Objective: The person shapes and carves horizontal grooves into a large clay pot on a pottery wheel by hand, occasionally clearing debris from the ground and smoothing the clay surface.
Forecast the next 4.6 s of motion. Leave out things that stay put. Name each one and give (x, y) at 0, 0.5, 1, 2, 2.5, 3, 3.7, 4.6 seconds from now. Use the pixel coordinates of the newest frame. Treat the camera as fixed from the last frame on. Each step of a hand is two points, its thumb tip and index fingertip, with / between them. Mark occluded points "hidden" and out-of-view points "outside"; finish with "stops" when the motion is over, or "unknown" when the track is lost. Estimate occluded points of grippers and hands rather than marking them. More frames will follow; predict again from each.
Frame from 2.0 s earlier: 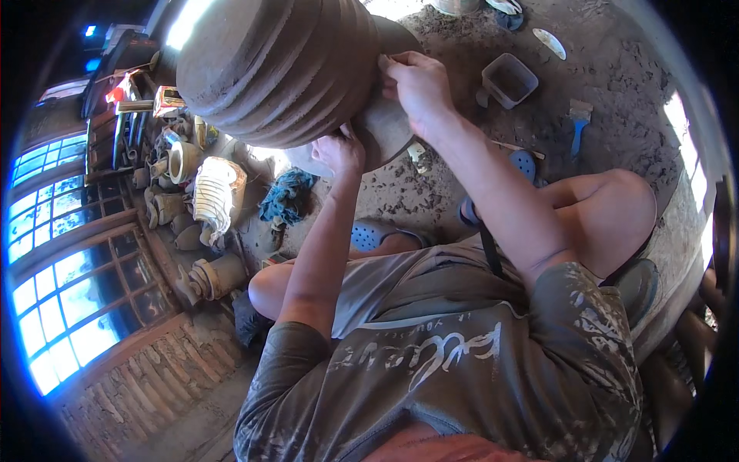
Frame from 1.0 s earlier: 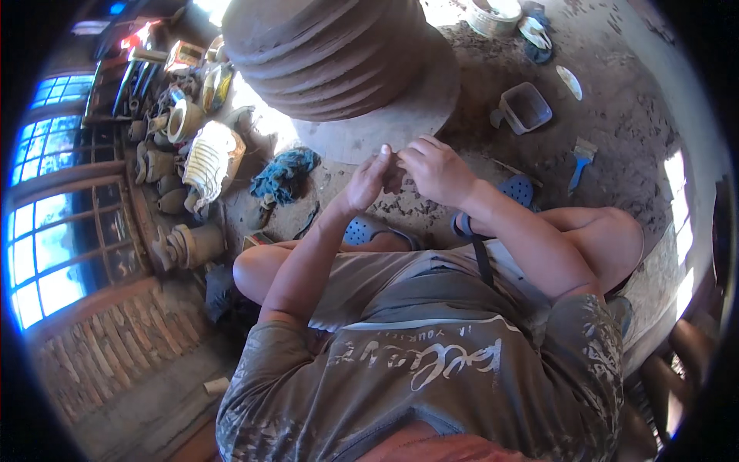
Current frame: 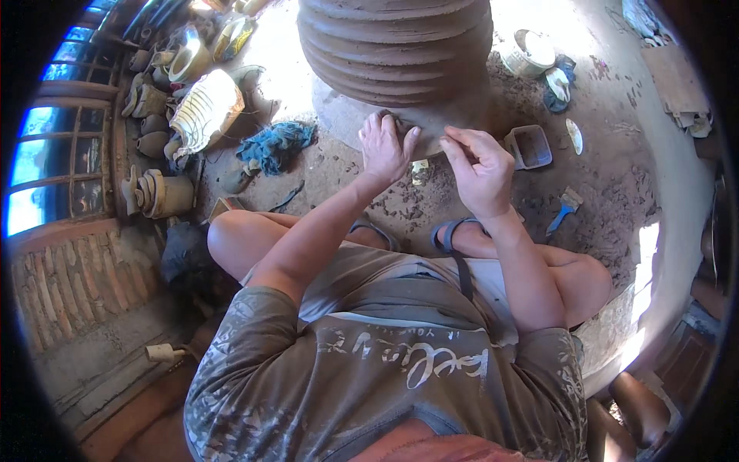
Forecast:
large grooved clay pot: (395, 32) (400, 31) (402, 29) (381, 34) (379, 29) (401, 19) stops
left hand: (416, 133)/(393, 123) (414, 106)/(375, 96) (403, 107)/(364, 87) (382, 108)/(364, 85) (418, 114)/(386, 98) (388, 124)/(398, 103) (403, 108)/(359, 81) (356, 107)/(345, 87)
right hand: (449, 141)/(452, 131) (402, 117)/(396, 107) (404, 110)/(403, 110) (482, 68)/(480, 73) (459, 84)/(455, 93) (406, 121)/(410, 119) (454, 89)/(457, 85) (473, 68)/(475, 64)

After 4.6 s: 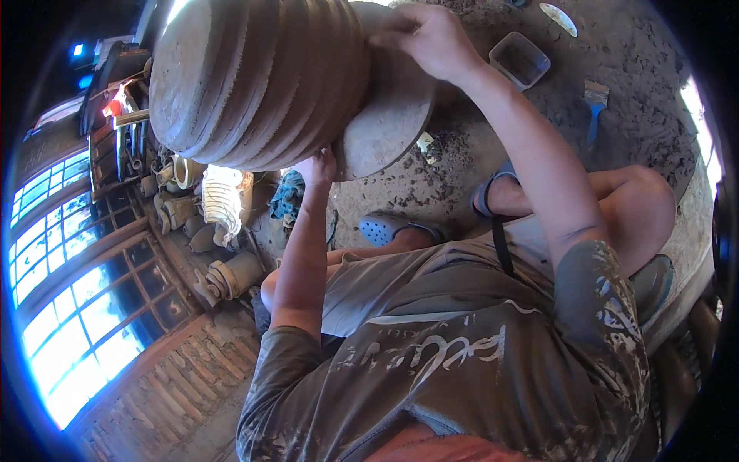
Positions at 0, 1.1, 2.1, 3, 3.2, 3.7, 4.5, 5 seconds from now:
large grooved clay pot: (260, 76) (260, 76) (260, 76) (261, 65) (269, 59) (281, 49) (256, 67) (211, 107)
round pottery wheel: (364, 98) (364, 98) (364, 98) (352, 91) (355, 91) (354, 92) (328, 111) (321, 120)
small lump of clay: hidden hidden (418, 151) hidden hidden hidden (287, 158) (219, 147)
left hand: (327, 133)/(307, 121) (329, 122)/(316, 118) (399, 126)/(424, 124) (386, 140)/(381, 137) (385, 141)/(377, 138) (349, 126)/(334, 122) (288, 158)/(292, 145) (213, 150)/(223, 129)
right hand: (374, 40)/(376, 32) (378, 66)/(365, 53) (409, 150)/(396, 123) (415, 132)/(413, 127) (431, 132)/(436, 132) (436, 148)/(432, 142) (404, 113)/(403, 100) (296, 122)/(284, 120)

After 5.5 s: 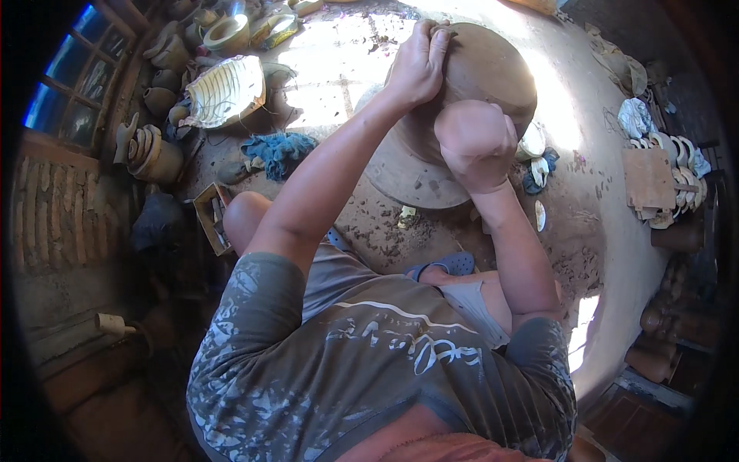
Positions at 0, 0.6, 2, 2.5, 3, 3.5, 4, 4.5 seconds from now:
small lump of clay: (440, 31) (438, 35) (413, 45) (431, 178) (430, 102) (426, 37) (423, 13) (429, 20)
left hand: (444, 32)/(440, 26) (443, 37)/(438, 28) (418, 46)/(410, 41) (438, 156)/(446, 183) (460, 164)/(453, 162) (437, 40)/(421, 31) (466, 34)/(418, 15) (460, 48)/(437, 15)
right hand: (452, 117)/(453, 113) (521, 142)/(521, 137) (453, 120)/(456, 127) (442, 185)/(444, 164) (477, 186)/(481, 176) (492, 144)/(496, 141) (480, 129)/(485, 125) (476, 122)/(491, 134)

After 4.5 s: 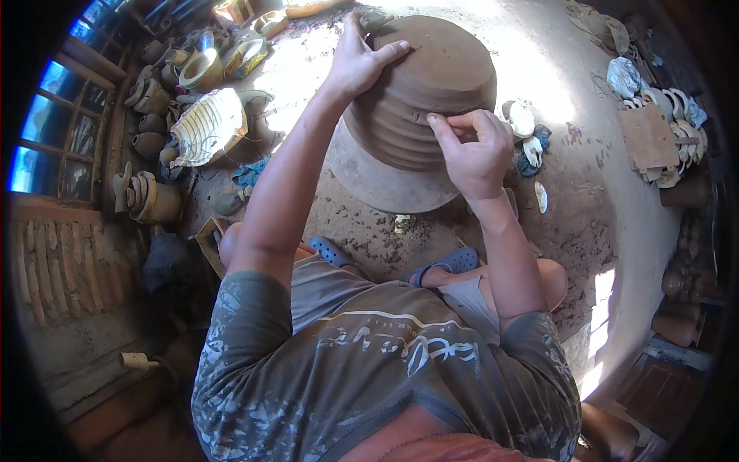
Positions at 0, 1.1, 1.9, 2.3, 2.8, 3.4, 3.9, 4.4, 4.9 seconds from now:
small lump of clay: (371, 23) (364, 49) (367, 84) (406, 174) (351, 102) (362, 57) (370, 30) (361, 35) (371, 49)
left hand: (408, 44)/(379, 16) (403, 54)/(357, 43) (365, 82)/(373, 82) (416, 171)/(408, 177) (376, 106)/(369, 107) (416, 45)/(373, 17) (412, 43)/(382, 14) (407, 49)/(360, 32) (417, 63)/(363, 44)
right hand: (437, 120)/(454, 129) (451, 147)/(472, 111) (426, 155)/(440, 125) (421, 189)/(424, 176) (458, 165)/(461, 157) (412, 117)/(422, 122) (452, 119)/(469, 130) (481, 119)/(484, 99) (441, 141)/(467, 113)

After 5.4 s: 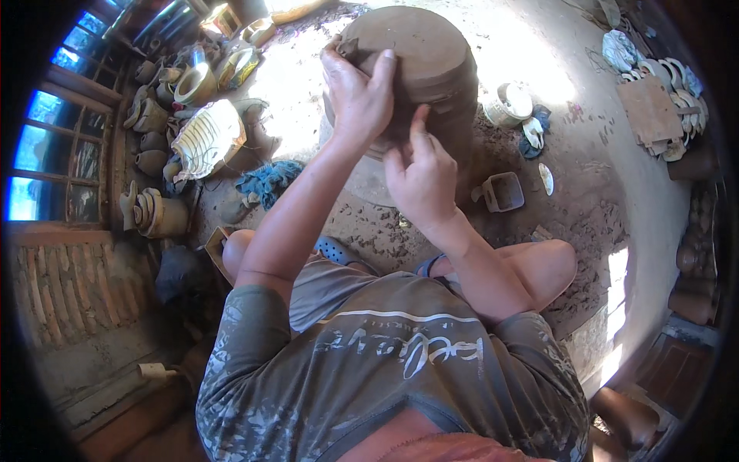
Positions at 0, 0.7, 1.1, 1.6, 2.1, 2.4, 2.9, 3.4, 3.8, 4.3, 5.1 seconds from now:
small lump of clay: (348, 50) (406, 169) (416, 179) (413, 173) (342, 29) (343, 25) (342, 17) (341, 16) (336, 34) (339, 42) (353, 114)
left hand: (388, 53)/(342, 48) (412, 156)/(410, 176) (428, 172)/(426, 182) (420, 158)/(422, 174) (393, 38)/(339, 30) (387, 39)/(343, 22) (383, 32)/outside (380, 31)/(354, 10) (379, 40)/(338, 27) (382, 44)/(338, 38) (363, 114)/(363, 112)
right hand: (400, 146)/(417, 110) (418, 177)/(419, 160) (435, 185)/(431, 167) (436, 179)/(437, 167) (444, 111)/(446, 103) (427, 106)/(437, 107) (441, 105)/(462, 111) (481, 101)/(477, 86) (436, 132)/(457, 97) (393, 159)/(417, 111) (394, 164)/(405, 131)

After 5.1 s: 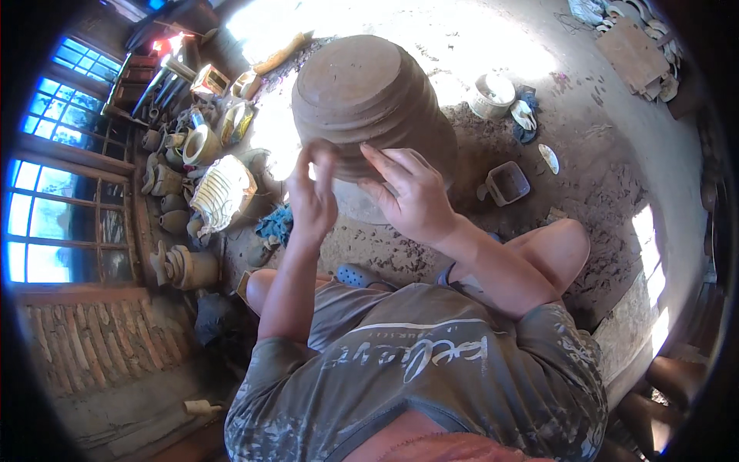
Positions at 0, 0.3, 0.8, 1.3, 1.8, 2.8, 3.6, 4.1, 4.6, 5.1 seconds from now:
small lump of clay: (321, 150) (389, 205) hidden hidden hidden hidden hidden hidden hidden hidden
left hand: (327, 148)/(331, 146) (377, 188)/(394, 215) (388, 193)/(341, 184) (371, 177)/(334, 166) (365, 180)/(335, 171) (373, 180)/(348, 175) (377, 180)/(349, 180) (371, 183)/(346, 182) (366, 182)/(344, 178) (360, 185)/(342, 179)
right hand: (366, 185)/(366, 153) (395, 222)/(396, 207) (592, 212)/(586, 211) (605, 278)/(608, 289) (584, 271)/(584, 285) (562, 250)/(560, 266) (549, 254)/(550, 265) (579, 225)/(570, 225) (587, 252)/(593, 253) (558, 264)/(561, 263)

